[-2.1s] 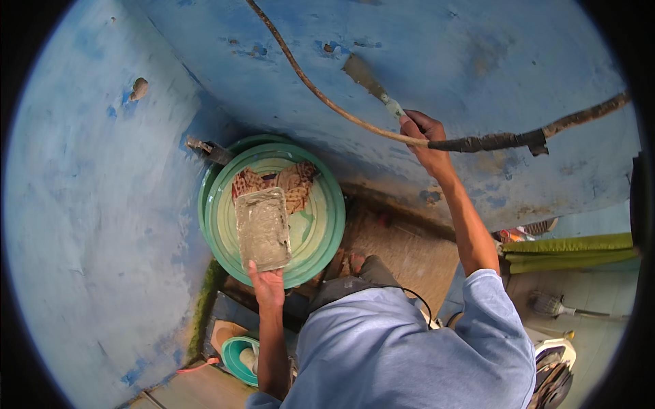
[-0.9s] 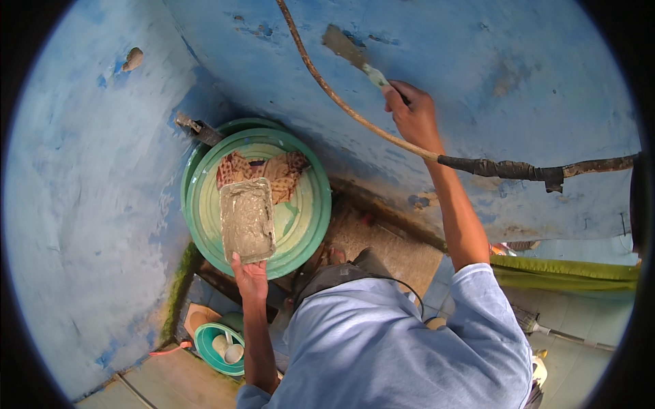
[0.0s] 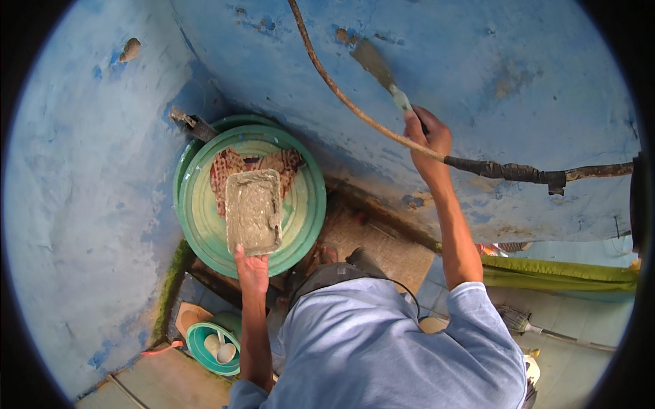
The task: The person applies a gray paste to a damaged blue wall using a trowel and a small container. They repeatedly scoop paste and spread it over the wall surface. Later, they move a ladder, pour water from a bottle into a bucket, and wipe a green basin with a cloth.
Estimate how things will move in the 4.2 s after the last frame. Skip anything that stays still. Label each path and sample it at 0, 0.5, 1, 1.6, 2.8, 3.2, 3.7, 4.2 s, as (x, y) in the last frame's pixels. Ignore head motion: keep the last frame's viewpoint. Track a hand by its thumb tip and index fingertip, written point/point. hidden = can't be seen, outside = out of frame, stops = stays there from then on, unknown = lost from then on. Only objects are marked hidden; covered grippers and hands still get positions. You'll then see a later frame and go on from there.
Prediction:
metal trowel with pale handle: (391, 87) (384, 81) (363, 129) (313, 206) (339, 208) (387, 112) (370, 68) (383, 105)
small rectangular container of gray paste: (254, 212) (260, 208) (251, 210) (267, 202) (279, 202) (278, 206) (282, 206) (284, 204)
left hand: (236, 245)/(241, 229) (242, 241)/(245, 225) (236, 242)/(240, 227) (258, 234)/(258, 221) (259, 230)/(265, 220) (257, 232)/(263, 222) (263, 232)/(269, 223) (263, 229)/(269, 219)
right hand: (405, 110)/(404, 109) (401, 103)/(401, 103) (382, 148)/(380, 146) (337, 216)/(339, 207) (367, 217)/(359, 219) (403, 139)/(402, 123) (402, 103)/(386, 79) (397, 141)/(401, 119)

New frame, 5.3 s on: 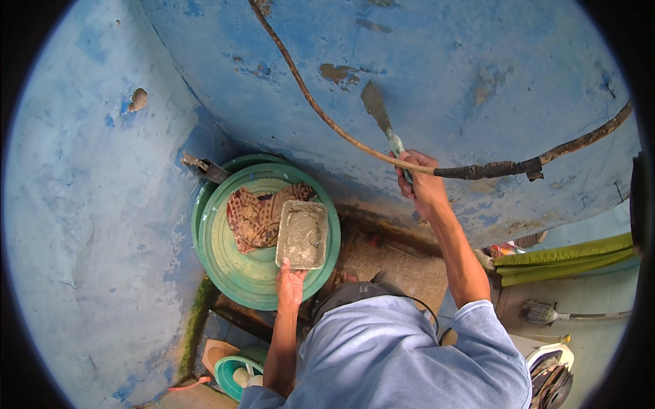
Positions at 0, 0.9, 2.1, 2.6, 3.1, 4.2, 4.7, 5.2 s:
metal trowel with pale handle: (388, 130) (270, 109) (309, 106) (264, 78) (293, 191) (299, 264) (305, 244) (270, 99)
small rectangular container of gray paste: (303, 235) (276, 258) (282, 246) (276, 249) (263, 228) (270, 246) (270, 248) (268, 266)
left hand: (283, 260)/(288, 250) (264, 288)/(269, 274) (268, 275)/(273, 262) (263, 279)/(268, 266) (254, 259)/(259, 249) (263, 273)/(261, 263) (258, 274)/(262, 268) (258, 293)/(261, 284)
right hand: (401, 151)/(389, 158) (290, 122)/(283, 131) (321, 120)/(316, 126) (280, 89)/(276, 97) (316, 197)/(313, 193) (316, 260)/(323, 263) (328, 242)/(325, 252) (295, 120)/(284, 106)

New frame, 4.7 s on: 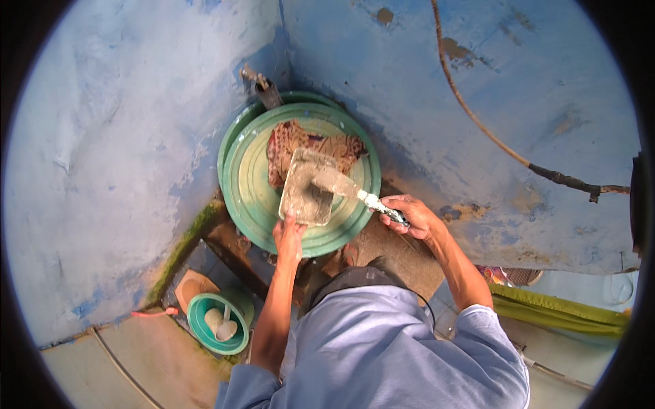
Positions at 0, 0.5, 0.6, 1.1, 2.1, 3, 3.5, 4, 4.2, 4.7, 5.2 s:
metal trowel with pale handle: (359, 193) (379, 43) (378, 36) (383, 31) (372, 41) (422, 1) (425, 8) (323, 135) (290, 162) (242, 205) (216, 218)
small rectangular container of gray paste: (308, 188) (298, 207) (297, 209) (304, 199) (291, 206) (289, 210) (287, 209) (196, 212) (193, 226) (221, 216) (206, 217)
left hand: (288, 212)/(290, 207) (279, 232)/(282, 224) (279, 234)/(281, 226) (285, 226)/(287, 219) (274, 234)/(277, 225) (268, 238)/(273, 227) (267, 239)/(272, 226) (185, 245)/(191, 230) (184, 256)/(188, 241) (212, 249)/(215, 235) (192, 244)/(200, 232)
right hand: (384, 198)/(376, 208) (393, 73)/(392, 55) (393, 63)/(390, 46) (399, 61)/(395, 45) (373, 69)/(382, 62) (412, 25)/(423, 24) (419, 38)/(432, 35) (335, 156)/(343, 148) (311, 180)/(315, 167) (268, 206)/(263, 194) (233, 225)/(236, 215)

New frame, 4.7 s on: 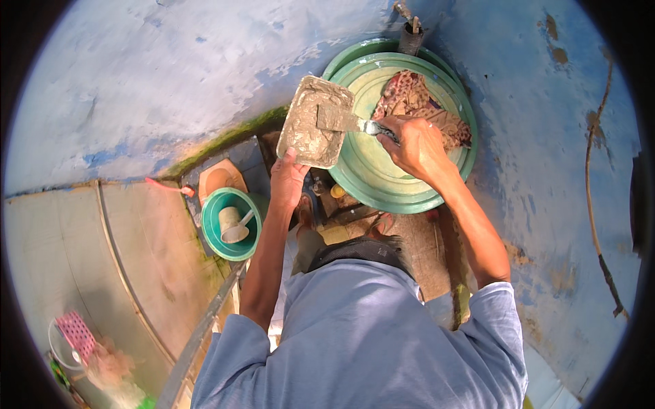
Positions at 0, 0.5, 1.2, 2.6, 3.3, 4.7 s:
metal trowel with pale handle: (357, 124) (314, 121) (422, 24) outside (384, 20) (353, 110)
small rectangular container of gray paste: (315, 122) (298, 114) (320, 82) (269, 137) (278, 114) (333, 106)
left hand: (289, 150)/(296, 138) (268, 135)/(280, 127) (284, 99)/(300, 96) (237, 158)/(250, 149) (251, 138)/(261, 130) (300, 117)/(311, 114)
right hand: (385, 140)/(384, 125) (331, 137)/(338, 129) (424, 54)/(427, 48) outside (386, 49)/(393, 36) (376, 137)/(373, 119)

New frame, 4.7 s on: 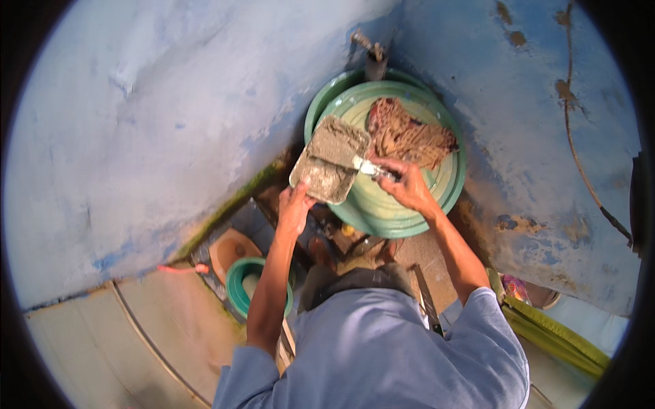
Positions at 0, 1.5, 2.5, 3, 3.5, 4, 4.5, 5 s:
metal trowel with pale handle: (353, 161) outside outside outside outside outside outside (409, 47)
small rectangular container of gray paste: (331, 160) (284, 181) (292, 181) (294, 159) (298, 165) (307, 126) (304, 140) (327, 87)
left hand: (304, 180)/(311, 173) (263, 206)/(268, 195) (270, 207)/(275, 194) (272, 187)/(279, 177) (277, 193)/(284, 184) (286, 154)/(294, 147) (283, 166)/(290, 157) (310, 114)/(312, 109)
right hand: (382, 180)/(373, 163) (357, 3)/outside outside (398, 9)/(393, 7) outside outside outside (427, 79)/(416, 56)

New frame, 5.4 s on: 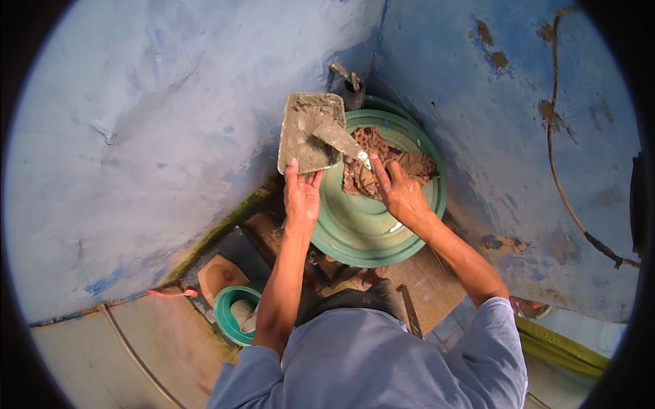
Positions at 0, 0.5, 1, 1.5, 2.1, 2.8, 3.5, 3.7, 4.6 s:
metal trowel with pale handle: (356, 152) (377, 131) (385, 160) (350, 192) (344, 168) (350, 148) (354, 7) (323, 10) (347, 21)
small rectangular container of gray paste: (311, 133) (295, 133) (293, 149) (303, 151) (313, 156) (323, 154) (240, 217) (241, 222) (256, 217)
left hand: (291, 160)/(295, 151) (277, 164)/(285, 154) (281, 181)/(283, 169) (302, 188)/(296, 174) (308, 193)/(305, 179) (313, 185)/(311, 174) (228, 249)/(230, 234) (229, 256)/(231, 239) (242, 249)/(244, 233)
right hand: (389, 186)/(375, 154) (390, 166)/(389, 138) (395, 185)/(389, 192) (355, 219)/(353, 217) (348, 194)/(348, 189) (358, 172)/(351, 174) (338, 30)/(356, 19) (304, 36)/(325, 19) (342, 41)/(352, 33)

